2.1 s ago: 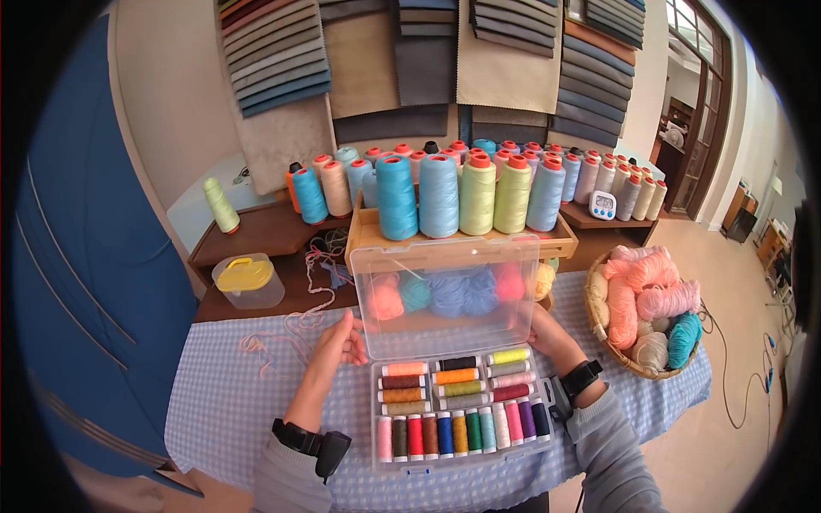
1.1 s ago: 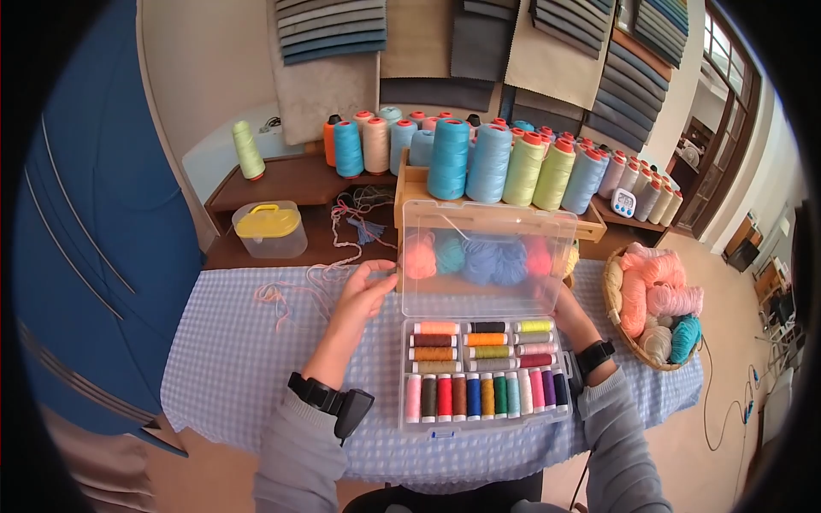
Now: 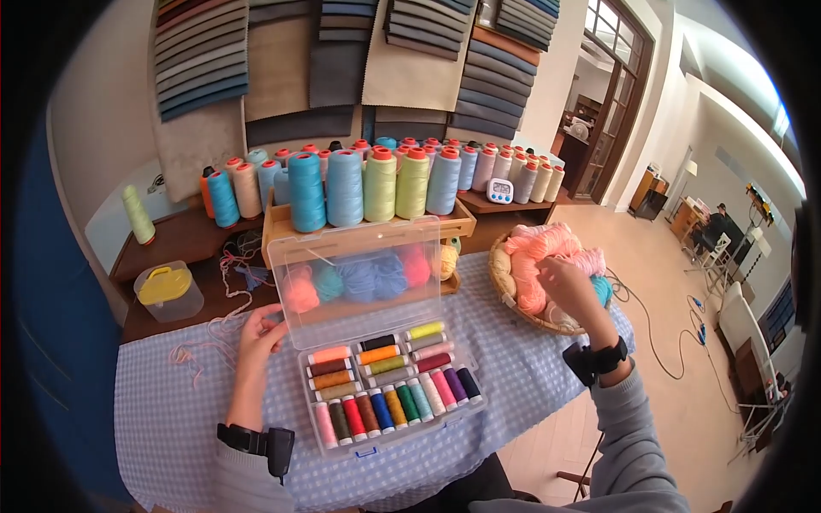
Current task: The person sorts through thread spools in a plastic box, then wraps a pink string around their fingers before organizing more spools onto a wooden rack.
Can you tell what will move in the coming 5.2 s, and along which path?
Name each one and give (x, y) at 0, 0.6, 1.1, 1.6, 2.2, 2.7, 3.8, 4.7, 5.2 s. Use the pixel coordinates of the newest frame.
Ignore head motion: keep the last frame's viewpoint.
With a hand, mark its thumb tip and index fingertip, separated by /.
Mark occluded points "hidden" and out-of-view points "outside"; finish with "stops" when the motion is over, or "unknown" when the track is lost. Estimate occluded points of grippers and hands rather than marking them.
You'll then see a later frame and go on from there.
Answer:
long tangled pale pink yarn: (216, 344) (216, 344) (216, 344) (216, 344) (216, 344) (224, 344) (244, 342) stops
left hand: (287, 325)/(280, 309) (285, 324)/(281, 310) (285, 324)/(282, 311) (283, 324)/(281, 308) (282, 322)/(279, 308) (199, 310)/(194, 302) (221, 306)/(225, 294) (205, 312)/(201, 301) (194, 313)/(183, 297)
right hand: (543, 278)/(541, 267) (553, 311)/(552, 307) (545, 287)/(554, 288) (544, 284)/(548, 285) (537, 297)/(545, 285) (534, 306)/(543, 281) (536, 303)/(543, 280) (535, 299)/(544, 298) (554, 319)/(558, 291)

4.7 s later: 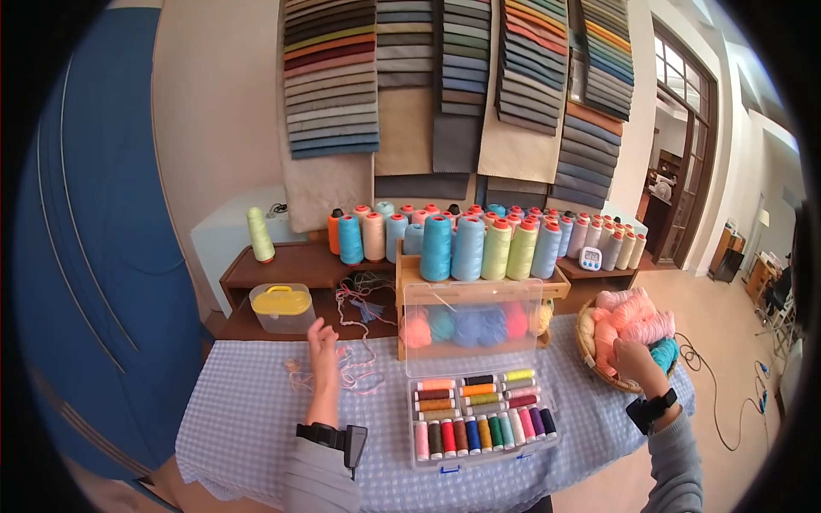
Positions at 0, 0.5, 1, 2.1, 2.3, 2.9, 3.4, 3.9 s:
left hand: (325, 331)/(321, 322) (316, 330)/(308, 314) (330, 331)/(316, 313) (320, 335)/(310, 315) (333, 330)/(319, 315) (338, 342)/(333, 329) (335, 338)/(333, 331) (329, 333)/(327, 325)
right hand: (611, 357)/(618, 355) (625, 374)/(631, 350) (639, 381)/(643, 351) (673, 356)/(672, 340) (677, 347)/(675, 333) (665, 352)/(667, 351) (648, 336)/(646, 331) (683, 260)/(682, 263)

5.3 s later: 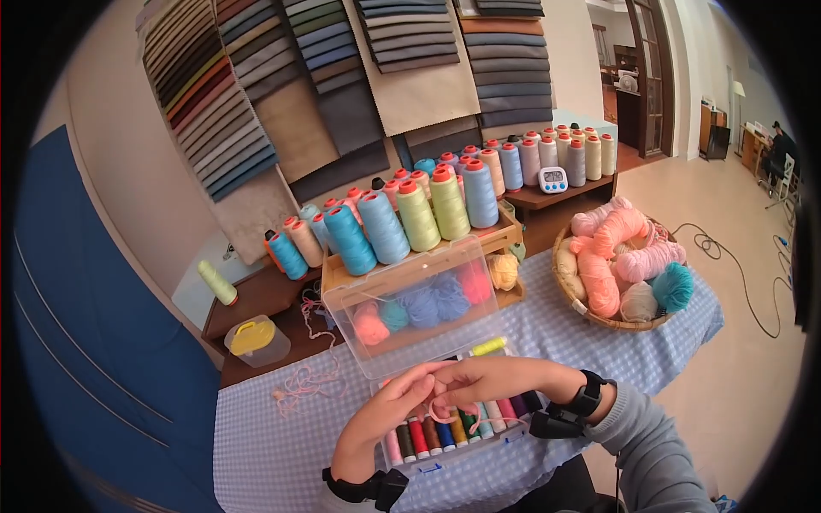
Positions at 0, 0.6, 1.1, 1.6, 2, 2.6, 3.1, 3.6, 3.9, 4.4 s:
short pink string: (440, 410) (466, 397) (457, 408) (451, 398) (455, 400) (458, 393) (466, 402) (467, 411) stops
left hand: (435, 382)/(449, 368) (423, 365)/(444, 359) (449, 403)/(452, 364) (452, 423)/(451, 360) (446, 412)/(447, 360) (454, 417)/(460, 366) (460, 421)/(455, 361) (463, 430)/(461, 364) (461, 425)/(461, 365) (457, 418)/(450, 363)
right hand: (441, 405)/(446, 410) (460, 371)/(467, 388) (454, 396)/(462, 409) (458, 390)/(468, 401) (462, 396)/(469, 405) (465, 383)/(442, 386) (468, 393)/(473, 403) (471, 403)/(474, 413) (468, 399)/(470, 408) (473, 418)/(462, 418)

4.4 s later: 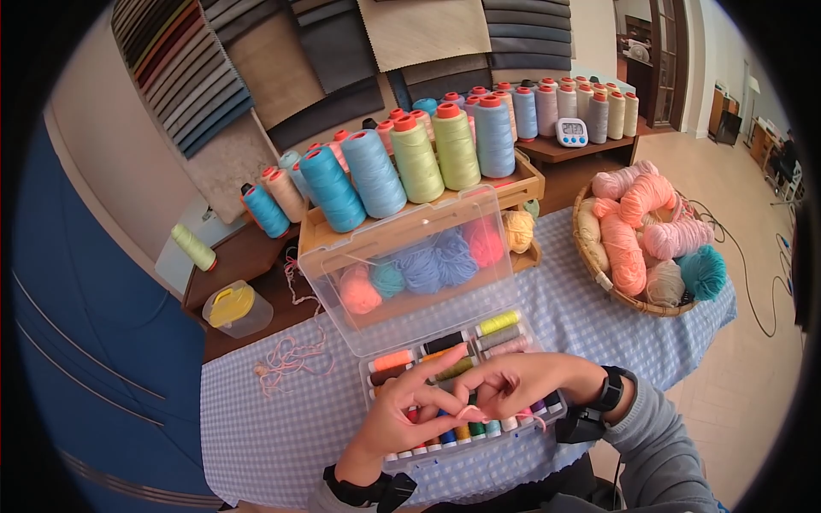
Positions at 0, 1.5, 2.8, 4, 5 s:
short pink string: (472, 410) (485, 379) (459, 398) (464, 388) (472, 393)
left hand: (463, 419)/(457, 351) (476, 422)/(471, 350) (468, 416)/(458, 345) (461, 403)/(455, 394) (454, 413)/(446, 409)
right hand: (483, 420)/(470, 419) (495, 350)/(469, 356) (472, 404)/(465, 399) (473, 381)/(477, 375) (484, 382)/(477, 381)

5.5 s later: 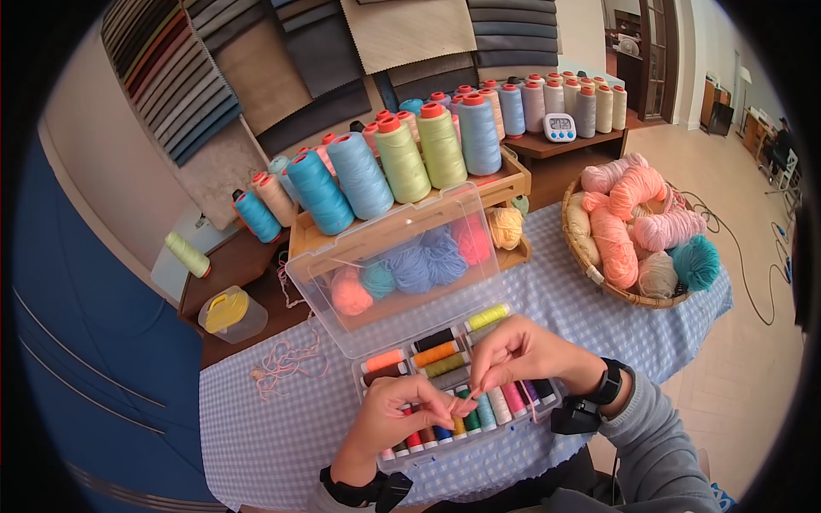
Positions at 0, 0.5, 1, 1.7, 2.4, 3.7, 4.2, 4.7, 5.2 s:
short pink string: (470, 395) (459, 393) (457, 393) (457, 402) (451, 395) (430, 385) (440, 387) (437, 370) (435, 394)
left hand: (450, 415)/(439, 412) (446, 402)/(436, 398) (451, 402)/(441, 395) (449, 398)/(444, 366) (434, 383)/(443, 358) (393, 367)/(401, 351) (426, 381)/(423, 346) (421, 392)/(406, 335) (438, 403)/(431, 360)
right hand: (487, 390)/(475, 388) (471, 388)/(462, 391) (464, 390)/(452, 385) (458, 395)/(453, 391) (463, 403)/(458, 402) (451, 391)/(432, 395) (453, 406)/(438, 413) (452, 367)/(448, 394) (448, 414)/(438, 403)

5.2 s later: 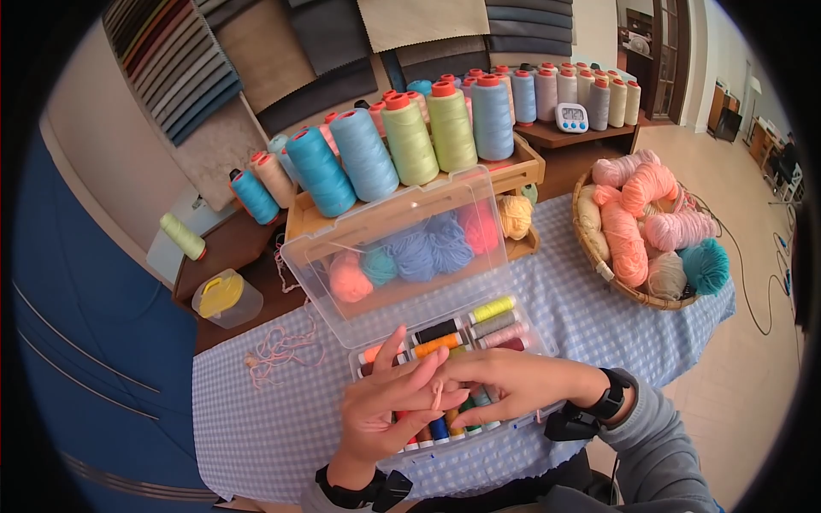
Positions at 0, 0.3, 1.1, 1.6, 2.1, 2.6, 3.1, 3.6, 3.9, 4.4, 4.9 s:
short pink string: (439, 392) (454, 391) (468, 398) (451, 399) (450, 388) (467, 383) (452, 393) (442, 364) (439, 360) (418, 344) (392, 296)
left hand: (443, 403)/(437, 357) (453, 405)/(454, 369) (472, 416)/(486, 389) (452, 399)/(454, 358) (435, 378)/(435, 339) (453, 391)/(459, 354) (444, 397)/(448, 361) (428, 363)/(432, 331) (425, 355)/(429, 328) (332, 342)/(354, 371) (262, 328)/(272, 335)
right hand: (452, 413)/(441, 401) (459, 399)/(451, 393) (463, 386)/(452, 385) (463, 414)/(452, 420) (472, 405)/(473, 412) (482, 367)/(480, 369) (462, 385)/(468, 391) (454, 382)/(459, 392) (453, 367)/(456, 379) (462, 349)/(462, 360) (530, 255)/(516, 286)

